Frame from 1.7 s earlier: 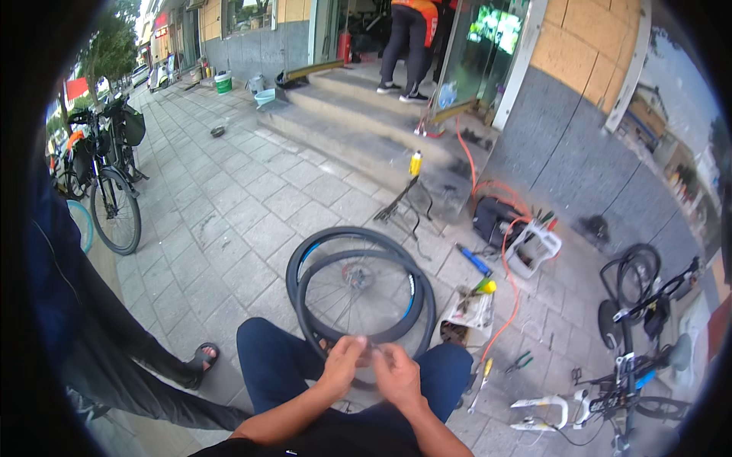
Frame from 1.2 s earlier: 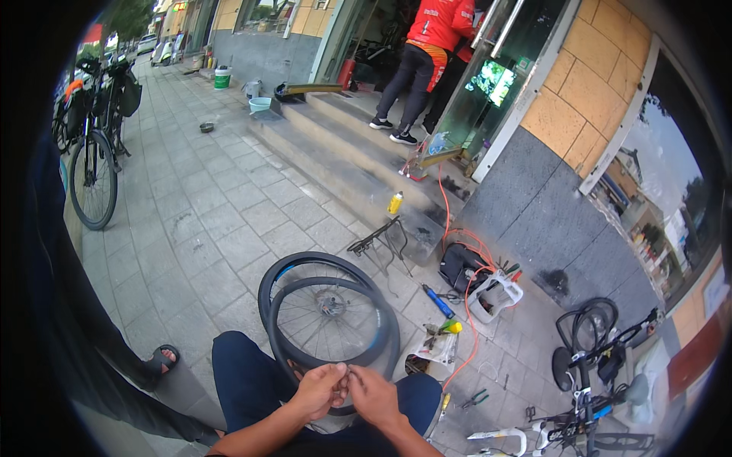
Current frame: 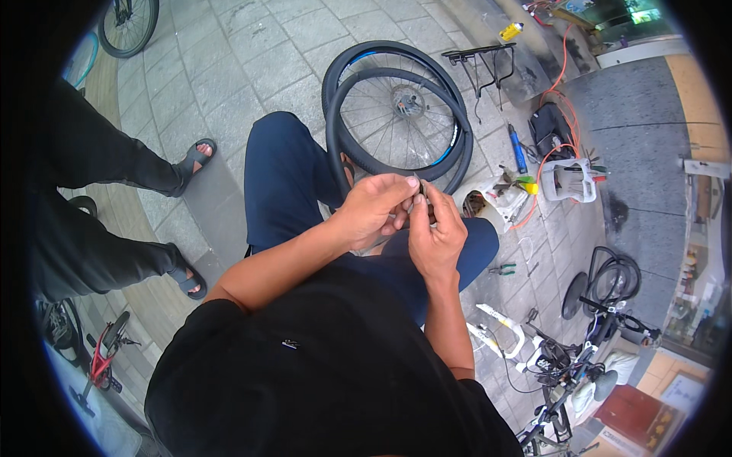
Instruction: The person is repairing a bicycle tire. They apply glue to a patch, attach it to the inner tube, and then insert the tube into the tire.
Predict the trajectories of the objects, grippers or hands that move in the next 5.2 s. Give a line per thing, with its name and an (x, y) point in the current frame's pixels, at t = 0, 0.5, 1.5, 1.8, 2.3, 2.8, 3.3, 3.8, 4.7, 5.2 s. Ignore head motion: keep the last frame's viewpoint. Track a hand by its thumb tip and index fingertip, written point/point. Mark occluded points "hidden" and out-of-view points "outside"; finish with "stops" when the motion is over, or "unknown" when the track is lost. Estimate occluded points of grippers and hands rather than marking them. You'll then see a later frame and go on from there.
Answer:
small round tire patch: (420, 187) (416, 186) (418, 189) (417, 186) (414, 186) (410, 196) (414, 199) (411, 200) (424, 193) (416, 202)
left hand: (413, 175)/(410, 196) (413, 181)/(414, 193) (415, 191)/(415, 191) (415, 191)/(412, 191) (413, 189)/(410, 193) (408, 193)/(406, 197) (412, 197)/(407, 201) (407, 189)/(406, 196) (409, 196)/(406, 197) (415, 210)/(409, 198)
right hand: (419, 200)/(423, 182) (413, 198)/(413, 184) (417, 201)/(423, 187) (416, 200)/(422, 185) (413, 204)/(416, 186) (411, 209)/(415, 190) (408, 210)/(416, 190) (409, 213)/(411, 194) (420, 196)/(422, 184) (413, 208)/(419, 190)

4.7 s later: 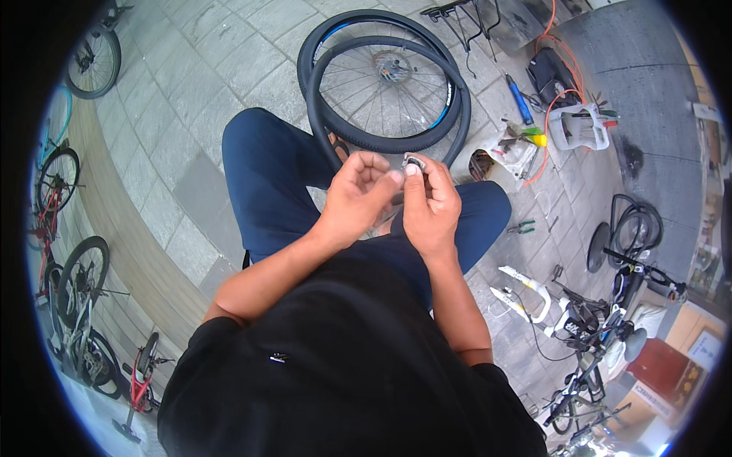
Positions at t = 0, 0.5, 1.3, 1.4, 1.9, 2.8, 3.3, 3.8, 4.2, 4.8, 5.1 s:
small round tire patch: (413, 165) (405, 177) (404, 177) (404, 177) (400, 180) (400, 184) (423, 178) (420, 170) (416, 167) (443, 159) (441, 155)
left hand: (396, 172)/(394, 172) (406, 186)/(398, 174) (400, 185)/(397, 178) (400, 185)/(397, 177) (393, 175)/(392, 178) (390, 188)/(392, 185) (406, 177)/(408, 177) (405, 171)/(407, 171) (405, 175)/(406, 174) (323, 106)/(296, 96) (318, 129)/(302, 117)
right hand: (409, 169)/(410, 155) (403, 184)/(406, 163) (403, 186)/(406, 166) (403, 186)/(406, 166) (398, 186)/(401, 164) (433, 178)/(419, 183) (509, 271)/(507, 266) (432, 184)/(419, 185) (432, 174)/(424, 177) (455, 165)/(447, 163) (452, 161)/(445, 160)

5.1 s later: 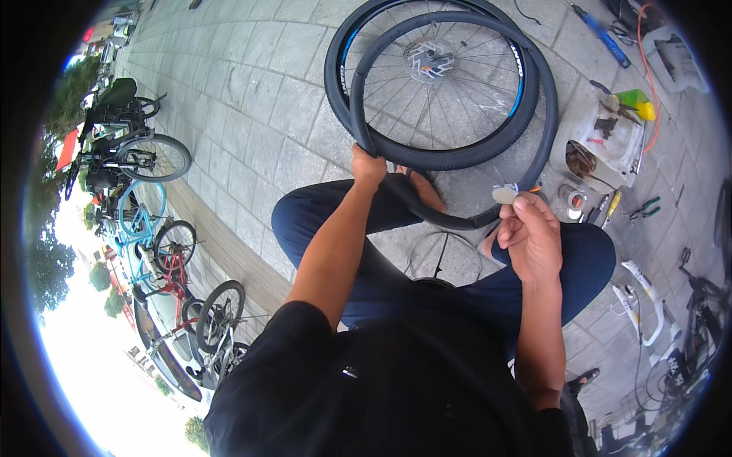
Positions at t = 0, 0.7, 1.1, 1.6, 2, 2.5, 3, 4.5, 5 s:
small round tire patch: (504, 194) (458, 209) (408, 238) (398, 271) (429, 289) (467, 291) (426, 302) (383, 357) (365, 354)
black rubber inner tube: (359, 128) (422, 222) (416, 231) (423, 215) (459, 223) (423, 296) (370, 275) (376, 301) (375, 313)
left hand: (387, 156)/(366, 147) (428, 256)/(441, 229) (389, 245)/(389, 210) (422, 235)/(427, 186) (442, 237)/(461, 163) (392, 300)/(434, 229) (374, 280)/(381, 204) (399, 283)/(400, 212) (399, 286)/(405, 231)
right hand: (521, 199)/(511, 200) (477, 211)/(466, 212) (422, 233)/(412, 233) (409, 269)/(404, 268) (447, 287)/(437, 283) (485, 290)/(478, 288) (436, 305)/(429, 302) (403, 363)/(399, 369) (385, 360)/(384, 365)

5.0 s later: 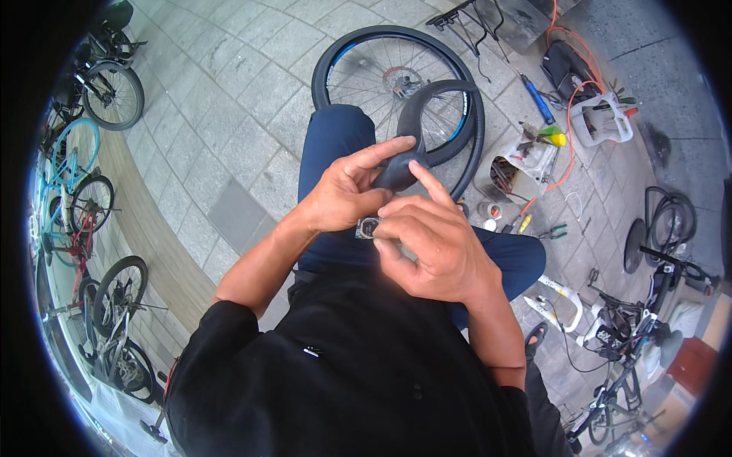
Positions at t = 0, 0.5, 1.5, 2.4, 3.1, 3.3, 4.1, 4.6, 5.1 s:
small round tire patch: (368, 228) (366, 224) (371, 239) (378, 223) (406, 254) (403, 252) (413, 233) (424, 225) (438, 218)
right hand: (386, 238)/(391, 236) (383, 237)/(387, 234) (387, 247)/(391, 243) (398, 235)/(400, 230) (420, 268)/(421, 262) (418, 267)/(419, 262) (420, 248)/(422, 242) (433, 235)/(427, 229) (451, 226)/(437, 219)

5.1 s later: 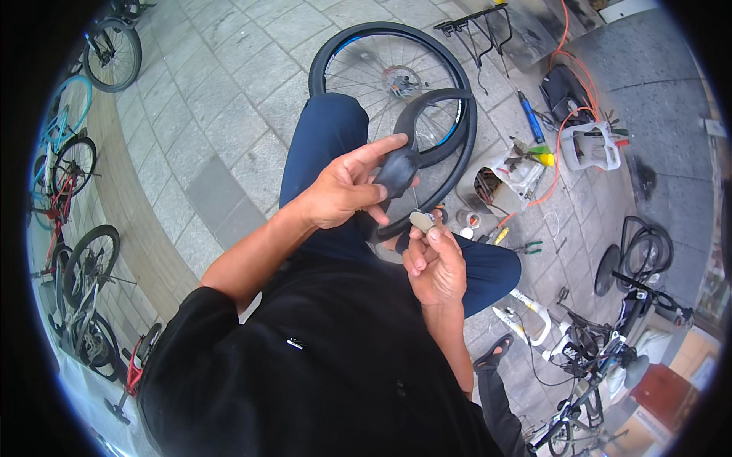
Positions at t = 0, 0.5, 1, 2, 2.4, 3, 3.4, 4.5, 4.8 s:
small round tire patch: (423, 221) (425, 219) (429, 215) (434, 212) (433, 211) (433, 210) (426, 201) (460, 197) (452, 198)
black rubber inner tube: (397, 170) (401, 174) (405, 176) (402, 181) stops
left hand: (388, 192)/(404, 138) (390, 194)/(408, 141) (391, 196)/(411, 145) (389, 202)/(410, 149) (389, 201)/(409, 150) stops
right hand: (435, 230)/(422, 221) (438, 229)/(423, 221) (442, 227)/(427, 217) (445, 223)/(433, 216) (445, 222)/(432, 216) (443, 221)/(431, 217) (428, 217)/(432, 210) (454, 214)/(463, 206) (449, 216)/(456, 209)

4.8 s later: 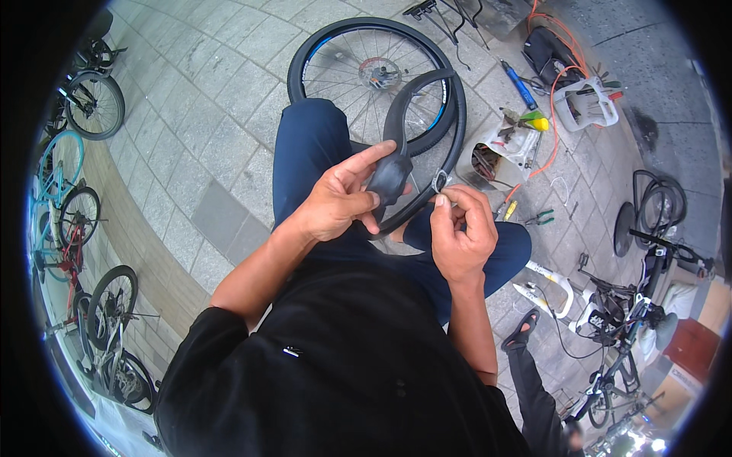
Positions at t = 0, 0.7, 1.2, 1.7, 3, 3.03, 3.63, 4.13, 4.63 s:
small round tire patch: (439, 181) (443, 157) (440, 154) (396, 174) (388, 181) (384, 182) (336, 164) hidden hidden
black rubber inner tube: (390, 177) (392, 176) (392, 174) (393, 168) (390, 170) (390, 171) (361, 148) (461, 87) (384, 133)
left hand: (378, 200)/(392, 144) (381, 200)/(396, 146) (382, 199)/(396, 146) (382, 198)/(395, 144) (376, 201)/(385, 144) (374, 202)/(384, 145) (335, 166)/(339, 157) outside (377, 142)/(377, 145)
right hand: (440, 200)/(445, 192) (435, 179)/(441, 169) (434, 177)/(438, 166) (406, 192)/(407, 184) (400, 185)/(399, 184) (397, 180)/(393, 184) (340, 163)/(335, 181) (440, 113)/(455, 118) (410, 181)/(403, 192)

